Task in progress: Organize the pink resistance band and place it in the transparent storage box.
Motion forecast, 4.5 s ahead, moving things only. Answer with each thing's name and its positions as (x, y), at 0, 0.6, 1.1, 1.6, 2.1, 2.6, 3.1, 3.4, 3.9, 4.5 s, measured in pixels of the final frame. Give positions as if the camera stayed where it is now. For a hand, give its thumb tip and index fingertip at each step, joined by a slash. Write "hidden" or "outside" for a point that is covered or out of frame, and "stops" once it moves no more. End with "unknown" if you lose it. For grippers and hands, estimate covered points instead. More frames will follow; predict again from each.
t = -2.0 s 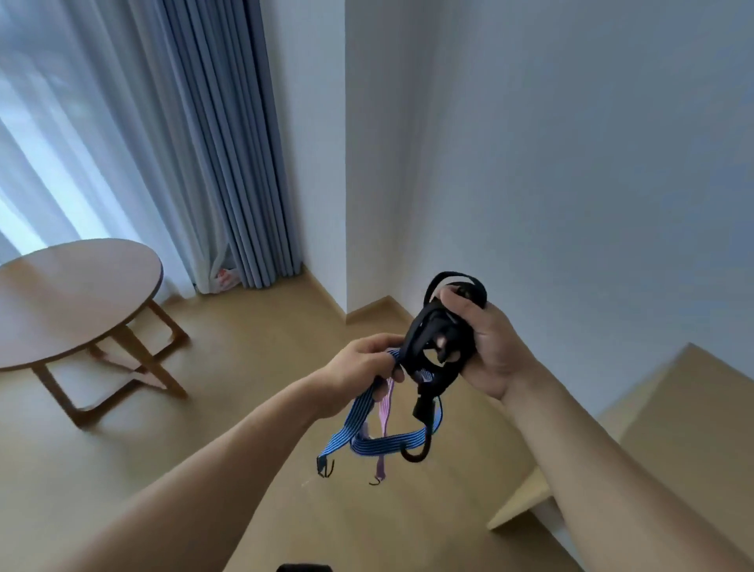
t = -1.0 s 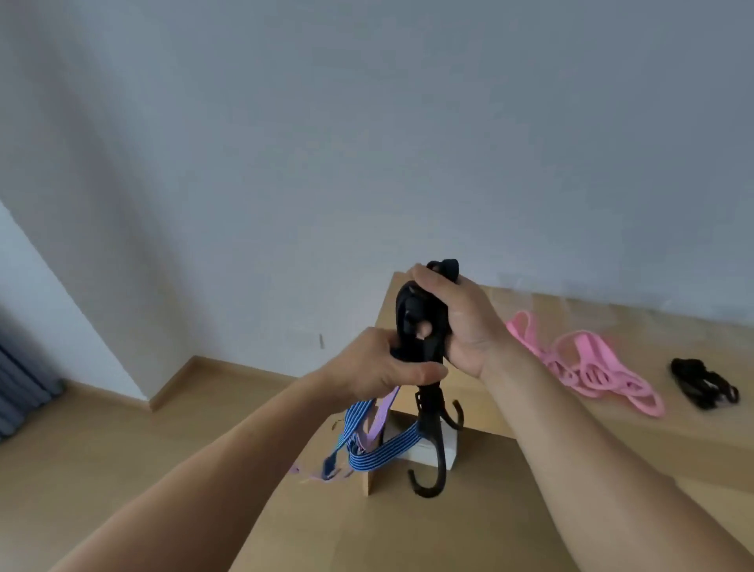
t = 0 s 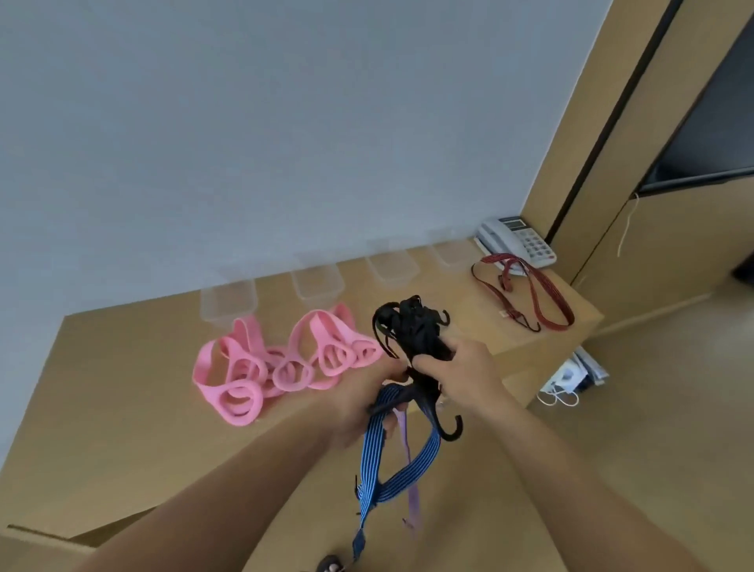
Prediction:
black bungee cord bundle: (415, 339) (451, 296) (478, 287) stops
blue striped bungee strap: (379, 454) (443, 396) (468, 365) (524, 319) (598, 295) (549, 292) (578, 286) (577, 281) (629, 287) (605, 266)
purple bungee strap: (405, 442) (459, 401) (493, 374) (509, 318) (554, 369) (599, 340) (612, 340) (563, 313) (510, 294) (580, 310)
left hand: (404, 364)/(408, 386) (440, 359)/(442, 364) (455, 330)/(458, 328) (505, 293)/(510, 276) (611, 331)/(582, 316) (598, 290)/(592, 307) (596, 294)/(595, 296) (575, 268)/(577, 277) (492, 258)/(497, 233) (598, 260)/(581, 246)
right hand: (415, 362)/(421, 367) (448, 306)/(454, 306) (455, 297)/(444, 291) (511, 321)/(514, 303) (588, 225)/(580, 224) (574, 249)/(582, 230) (565, 264)/(563, 260) (587, 266)/(560, 271) (605, 268)/(609, 276) (582, 269)/(581, 264)

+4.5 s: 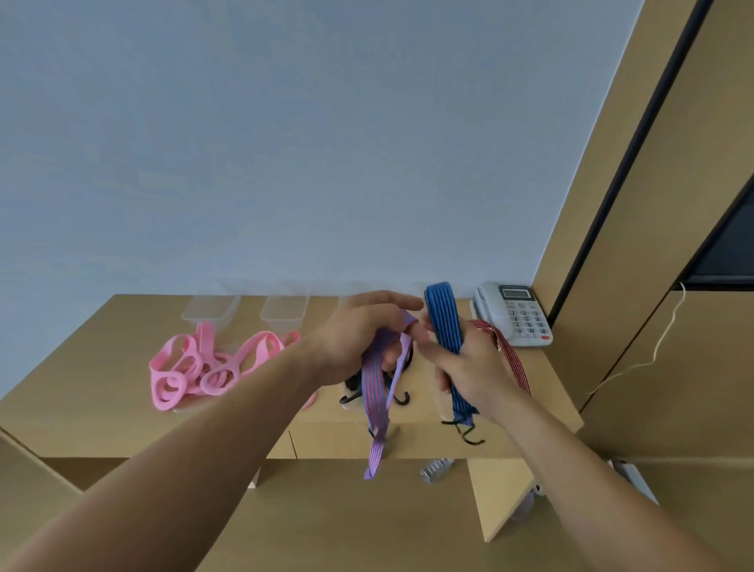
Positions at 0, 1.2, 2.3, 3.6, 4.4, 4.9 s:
blue striped bungee strap: (448, 342) (446, 356) (427, 335) (453, 385) (486, 334) (481, 340)
purple bungee strap: (379, 377) (387, 341) (375, 351) (392, 368) (456, 354) (456, 361)
left hand: (399, 328)/(417, 314) (410, 318)/(423, 314) (394, 350)/(387, 359) (399, 374)/(402, 375) (480, 354)/(463, 358) (459, 357)/(461, 365)
right hand: (417, 339)/(424, 334) (420, 331)/(408, 344) (392, 319)/(394, 321) (430, 346)/(436, 362) (476, 341)/(481, 344) (478, 346)/(485, 340)

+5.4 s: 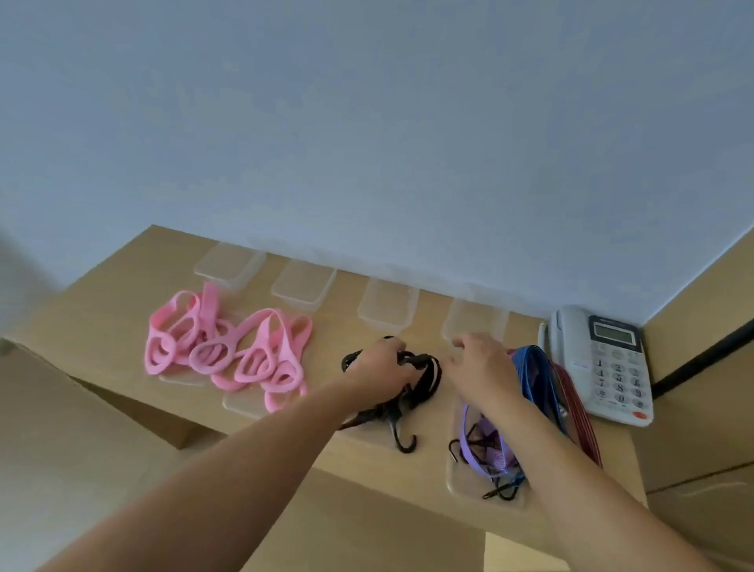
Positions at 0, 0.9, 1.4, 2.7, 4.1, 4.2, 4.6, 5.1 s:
black bungee cord bundle: (398, 389) (348, 357) stops
pink resistance band: (164, 335) (172, 338) (187, 327) (156, 264) (163, 264) (164, 264) (161, 271) (160, 259)
left hand: (408, 364)/(403, 346) (114, 335)/(117, 323) (130, 285)/(143, 271) (93, 198)/(109, 208) (95, 192)/(102, 194) (96, 195)/(104, 197) (84, 188)/(110, 207) (89, 195)/(107, 204)
right hand: (446, 351)/(455, 336) (147, 340)/(150, 339) (145, 318)/(149, 318) (82, 155)/(81, 188) (102, 174)/(106, 190) (104, 185)/(101, 194) (98, 185)/(93, 182) (92, 194)/(85, 189)

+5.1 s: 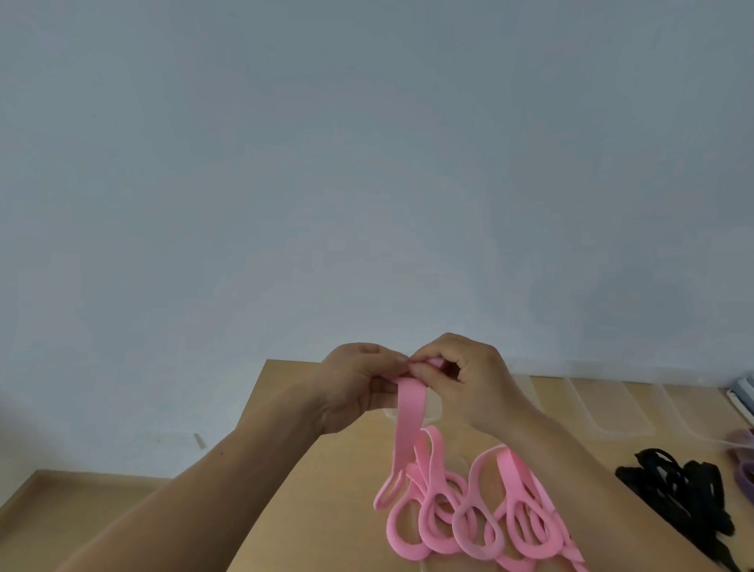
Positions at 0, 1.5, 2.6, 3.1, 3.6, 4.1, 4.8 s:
pink resistance band: (409, 419) (406, 426) (416, 406) (394, 430) (408, 420) (405, 395) (404, 388)
left hand: (405, 370)/(414, 374) (410, 374)/(405, 363) (415, 366)/(413, 369) (406, 386)/(401, 358) (409, 388)/(418, 392) (413, 388)/(403, 371) (408, 401)/(398, 384)
right hand: (415, 368)/(410, 365) (418, 379)/(417, 363) (420, 374)/(414, 357) (411, 369)/(405, 365) (411, 379)/(409, 363) (419, 387)/(415, 370) (410, 387)/(414, 370)

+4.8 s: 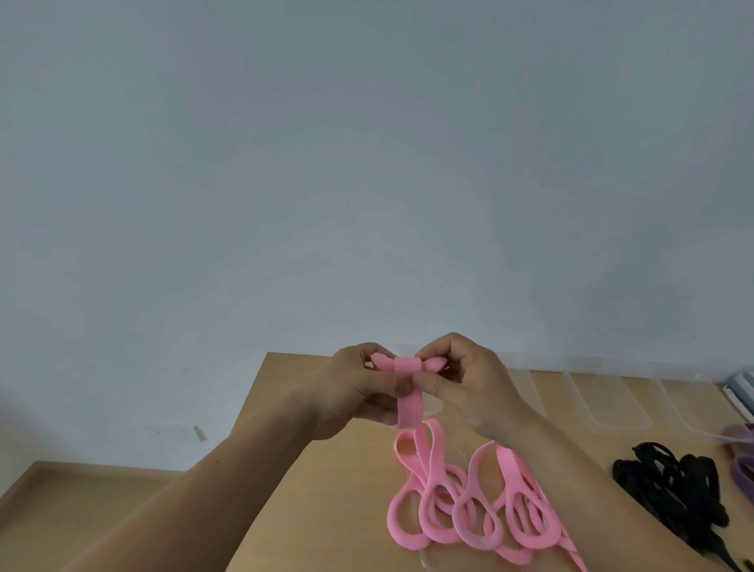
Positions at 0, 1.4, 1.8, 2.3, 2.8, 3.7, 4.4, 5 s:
pink resistance band: (408, 380) (413, 401) (408, 391) (410, 388) (406, 381) (413, 382) (407, 370) (415, 376)
left hand: (412, 393)/(401, 376) (412, 381)/(403, 371) (410, 372)/(407, 367) (412, 388)/(407, 362) (400, 362)/(412, 374) (408, 400)/(406, 386) (407, 391)/(405, 362) (390, 384)/(415, 373)
right hand: (414, 379)/(418, 362) (413, 364)/(417, 353) (415, 384)/(414, 359) (418, 368)/(416, 362) (411, 381)/(411, 355) (415, 380)/(419, 358) (414, 375)/(415, 354) (433, 363)/(421, 362)

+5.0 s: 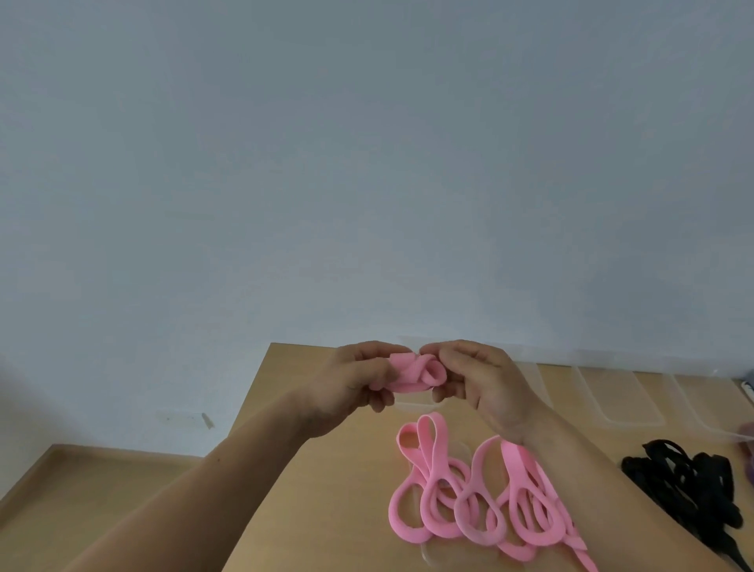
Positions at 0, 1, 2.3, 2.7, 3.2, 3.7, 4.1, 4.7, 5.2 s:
pink resistance band: (416, 372) (410, 364) (438, 373) (441, 386) (414, 355) (416, 345) (412, 348) (401, 361) (400, 362)
left hand: (390, 379)/(416, 368) (394, 357)/(409, 365) (427, 364)/(414, 367) (432, 384)/(425, 372) (409, 353)/(408, 351) (406, 345)/(408, 349) (406, 343)/(404, 347) (383, 365)/(383, 351) (385, 376)/(384, 370)
right hand: (434, 359)/(422, 357) (435, 364)/(436, 358) (445, 367)/(437, 345) (442, 378)/(435, 360) (408, 349)/(414, 340) (405, 350)/(410, 335) (411, 351)/(414, 341) (411, 373)/(414, 364) (413, 374)/(413, 364)

